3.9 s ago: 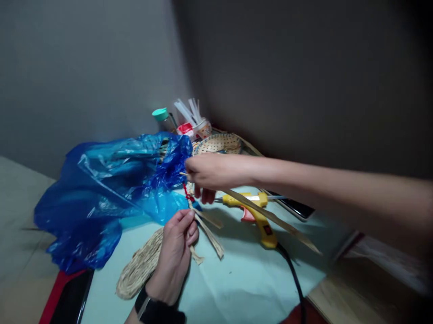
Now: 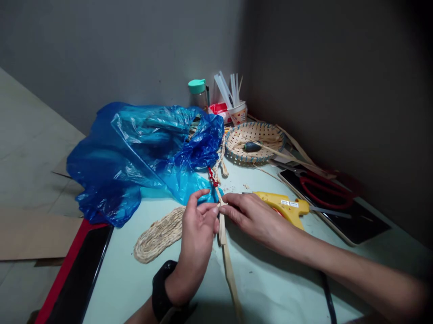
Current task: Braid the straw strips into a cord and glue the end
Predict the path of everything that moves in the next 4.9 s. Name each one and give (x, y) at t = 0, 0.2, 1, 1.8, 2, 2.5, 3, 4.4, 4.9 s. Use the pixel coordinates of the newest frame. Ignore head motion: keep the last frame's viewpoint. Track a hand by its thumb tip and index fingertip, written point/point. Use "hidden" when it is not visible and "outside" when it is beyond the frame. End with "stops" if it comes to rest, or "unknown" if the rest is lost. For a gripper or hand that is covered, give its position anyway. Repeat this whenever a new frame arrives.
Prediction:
long straw strip: (230, 274) (240, 274) (242, 266) (210, 290) (214, 285) (214, 284) hidden (243, 262) (235, 247)
left hand: (220, 205)/(212, 193) (220, 209)/(221, 198) (213, 199)/(219, 199) (228, 206)/(230, 219) (226, 206)/(232, 209) (225, 206)/(230, 203) (222, 217)/(224, 223) (228, 214)/(227, 223) (229, 211)/(224, 220)
right hand: (223, 205)/(227, 215) (226, 205)/(233, 219) (227, 206)/(227, 224) (237, 223)/(239, 229) (238, 242)/(231, 236) (225, 206)/(220, 209) (226, 210)/(235, 223) (232, 218)/(237, 226) (236, 217)/(242, 225)

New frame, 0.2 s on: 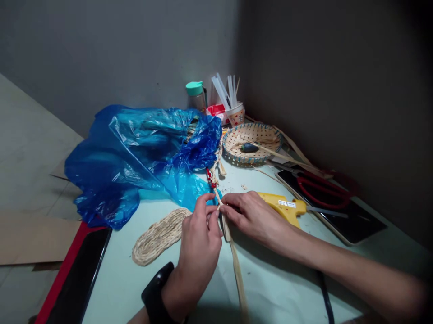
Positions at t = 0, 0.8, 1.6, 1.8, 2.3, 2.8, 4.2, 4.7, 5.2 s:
long straw strip: (238, 274) (240, 267) (208, 291) (212, 286) (212, 285) hidden (241, 263) (233, 248) (235, 259)
left hand: (218, 210)/(219, 199) (211, 200)/(217, 200) (226, 207)/(228, 220) (224, 207)/(230, 210) (223, 207)/(228, 204) (220, 218)/(222, 224) (226, 215)/(226, 224) (227, 212)/(222, 221) (225, 211)/(226, 217)
right hand: (224, 206)/(231, 220) (225, 207)/(225, 225) (235, 224)/(238, 230) (236, 243)/(229, 237) (223, 207)/(218, 210) (224, 211)/(233, 224) (230, 219)/(236, 227) (234, 218)/(240, 226) (269, 157)/(269, 161)

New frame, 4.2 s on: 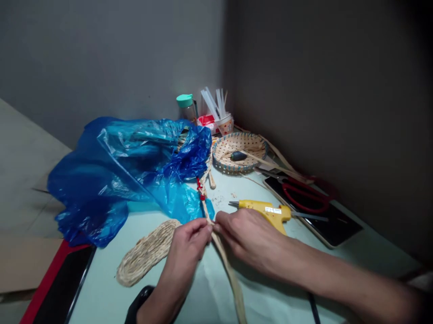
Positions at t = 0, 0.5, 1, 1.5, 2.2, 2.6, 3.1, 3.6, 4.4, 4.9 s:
long straw strip: (230, 274) (222, 259) (224, 271) (224, 276) (227, 287) (227, 299) (232, 297) (224, 300) (198, 310) (204, 304)
long straw strip: (272, 166) (272, 166) hidden hidden (332, 267) (225, 236) (221, 230) (222, 229) outside (294, 300)
left hand: (215, 225)/(215, 234) (215, 222)/(211, 231) (213, 221)/(215, 226) (214, 220)/(218, 225) (214, 222)/(216, 230) (212, 223)/(214, 230) (212, 223)/(211, 233) (211, 221)/(213, 231) (209, 226)/(215, 227) (211, 230)/(205, 215)
right hand: (219, 229)/(225, 237) (221, 227)/(228, 235) (253, 165)/(254, 169) (258, 153)/(260, 158) (231, 222)/(240, 224) (237, 240)/(239, 248) (236, 239)/(239, 249) (240, 239)/(236, 241) (209, 244)/(214, 240) (205, 227)/(206, 237)

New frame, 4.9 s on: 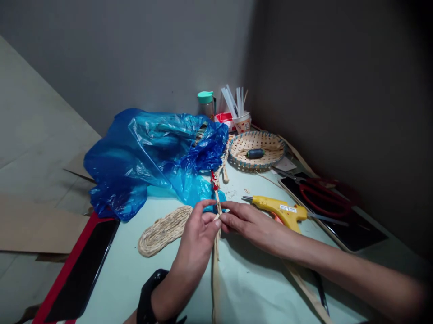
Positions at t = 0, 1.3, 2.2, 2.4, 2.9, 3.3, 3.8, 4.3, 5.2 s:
long straw strip: (298, 156) (298, 156) (298, 156) (298, 156) (298, 156) (298, 156) (298, 156) (298, 156) (300, 145)
left hand: (225, 217)/(220, 204) (228, 216)/(228, 217) unknown
right hand: (220, 214)/(220, 224) (237, 231)/(226, 232) (232, 217)/(231, 223) (229, 214)/(228, 228) (228, 218)/(236, 235) (226, 225)/(233, 241) (229, 221)/(226, 236) (243, 236)/(239, 234) (283, 157)/(285, 148)

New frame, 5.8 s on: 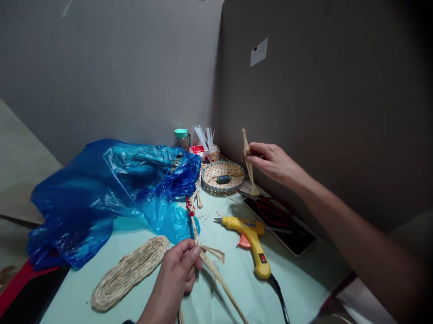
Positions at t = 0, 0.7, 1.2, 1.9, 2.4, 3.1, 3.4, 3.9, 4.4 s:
long straw strip: (249, 164) (271, 320) outside (235, 274) (249, 292) (261, 323) (207, 249) (290, 299) (281, 323)
left hand: (204, 243)/(199, 257) (201, 243)/(199, 252) (204, 241)/(201, 248) (200, 241)/(192, 248) (202, 243)/(194, 250) (201, 242)/(198, 252) (202, 244)/(200, 256) (204, 248)/(210, 250) (203, 248)/(207, 243)
right hand: (247, 159)/(244, 163) (223, 259)/(239, 275) (230, 262)/(238, 276) (255, 283)/(253, 306) (279, 310)/outside (208, 253)/(203, 253) (213, 251)/(213, 264) (216, 273)/(202, 276) (207, 247)/(205, 245)

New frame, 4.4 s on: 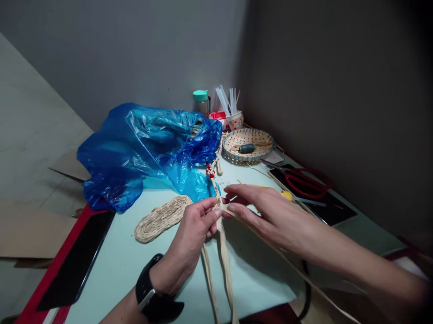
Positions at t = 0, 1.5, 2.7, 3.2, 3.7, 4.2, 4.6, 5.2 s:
left hand: (226, 208)/(229, 204) (206, 228)/(215, 238) (222, 208)/(227, 210) (224, 211)/(228, 212) (221, 213)/(220, 230) (221, 214)/(228, 226) (220, 217)/(225, 218) (221, 217)/(214, 210)
right hand: (231, 206)/(227, 206) (218, 213)/(223, 235) (220, 213)/(224, 234) (225, 218)/(223, 231) (230, 215)/(239, 226) (233, 269)/(218, 259) (227, 225)/(222, 218) (217, 216)/(224, 235)

